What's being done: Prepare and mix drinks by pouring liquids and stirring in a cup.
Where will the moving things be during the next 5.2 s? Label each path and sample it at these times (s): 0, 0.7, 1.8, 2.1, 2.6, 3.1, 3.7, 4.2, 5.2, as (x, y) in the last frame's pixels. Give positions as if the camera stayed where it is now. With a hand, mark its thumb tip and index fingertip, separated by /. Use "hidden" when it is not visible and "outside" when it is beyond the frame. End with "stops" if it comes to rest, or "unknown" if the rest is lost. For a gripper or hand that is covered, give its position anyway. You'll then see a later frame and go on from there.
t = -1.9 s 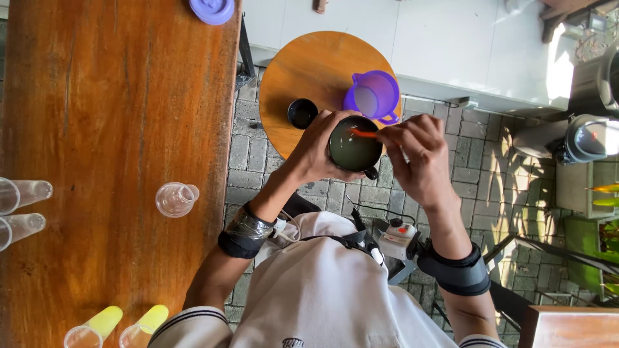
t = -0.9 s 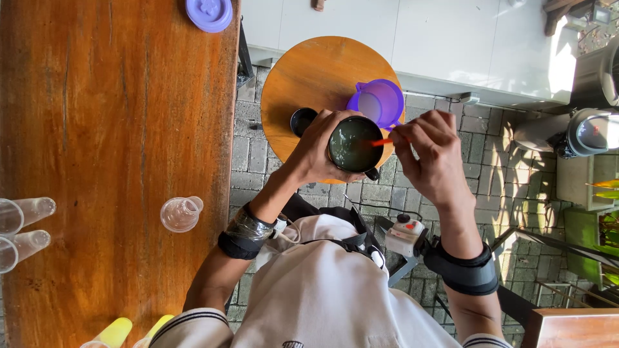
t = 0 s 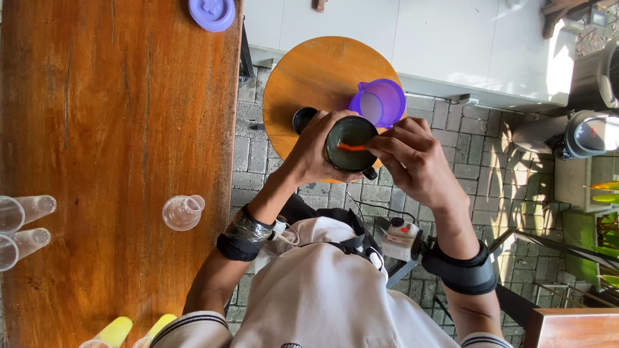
large black mug: (352, 145) (354, 145) (351, 144) (348, 143) (346, 143) (343, 142) (342, 139) (342, 136) (347, 140)
orange plastic spoon: (355, 148) (370, 150) (365, 131) (368, 148) (363, 146) (346, 139) (360, 137) (348, 137) (364, 133)
left hand: (360, 178)/(356, 117) (362, 178)/(355, 115) (359, 178)/(352, 116) (359, 176)/(347, 113) (357, 176)/(345, 115) (355, 174)/(341, 111) (354, 172)/(339, 109) (354, 172)/(340, 107) (356, 173)/(349, 111)
right hand: (373, 152)/(371, 145) (387, 148)/(386, 147) (391, 137)/(379, 132) (382, 146)/(381, 143) (373, 140)/(375, 138) (360, 135)/(359, 130) (371, 128)/(373, 126) (360, 134)/(361, 127) (375, 124)/(379, 123)

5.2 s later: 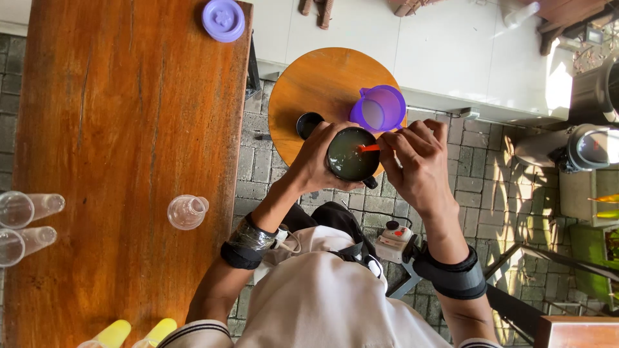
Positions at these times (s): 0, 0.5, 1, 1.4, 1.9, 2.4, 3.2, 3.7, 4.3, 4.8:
large black mug: (353, 155) (350, 152) (342, 149) (337, 147) (323, 133) (323, 132) (322, 132) (322, 136) (313, 139) (311, 142)
orange plastic spoon: (370, 148) (360, 158) (364, 144) (358, 146) (346, 123) (336, 114) (332, 120) (324, 128) (334, 132) (322, 149)
left hand: (361, 187)/(357, 127) (359, 184)/(353, 122) (352, 178)/(343, 120) (350, 170)/(333, 116) (340, 158)/(315, 104) (340, 157)/(315, 105) (334, 159)/(320, 106) (331, 163)/(321, 107) (324, 166)/(316, 109) (321, 171)/(314, 115)
right hand: (381, 140)/(385, 139) (373, 154)/(375, 154) (377, 135)/(379, 132) (370, 136)/(368, 132) (356, 116)/(356, 111) (350, 113)/(345, 109) (347, 121)/(340, 107) (340, 128)/(336, 117) (345, 125)/(347, 124) (331, 142)/(332, 140)

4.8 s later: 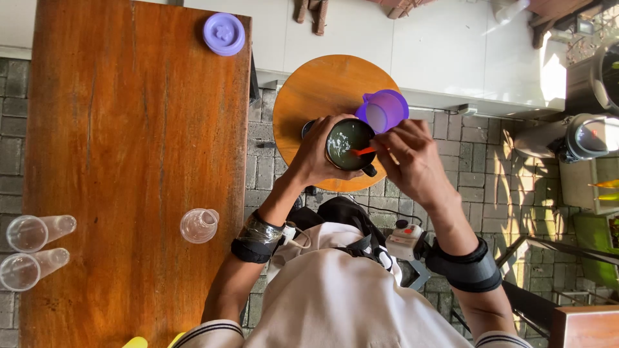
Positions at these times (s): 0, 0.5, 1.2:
orange plastic spoon: (367, 151) (355, 139) (357, 148)

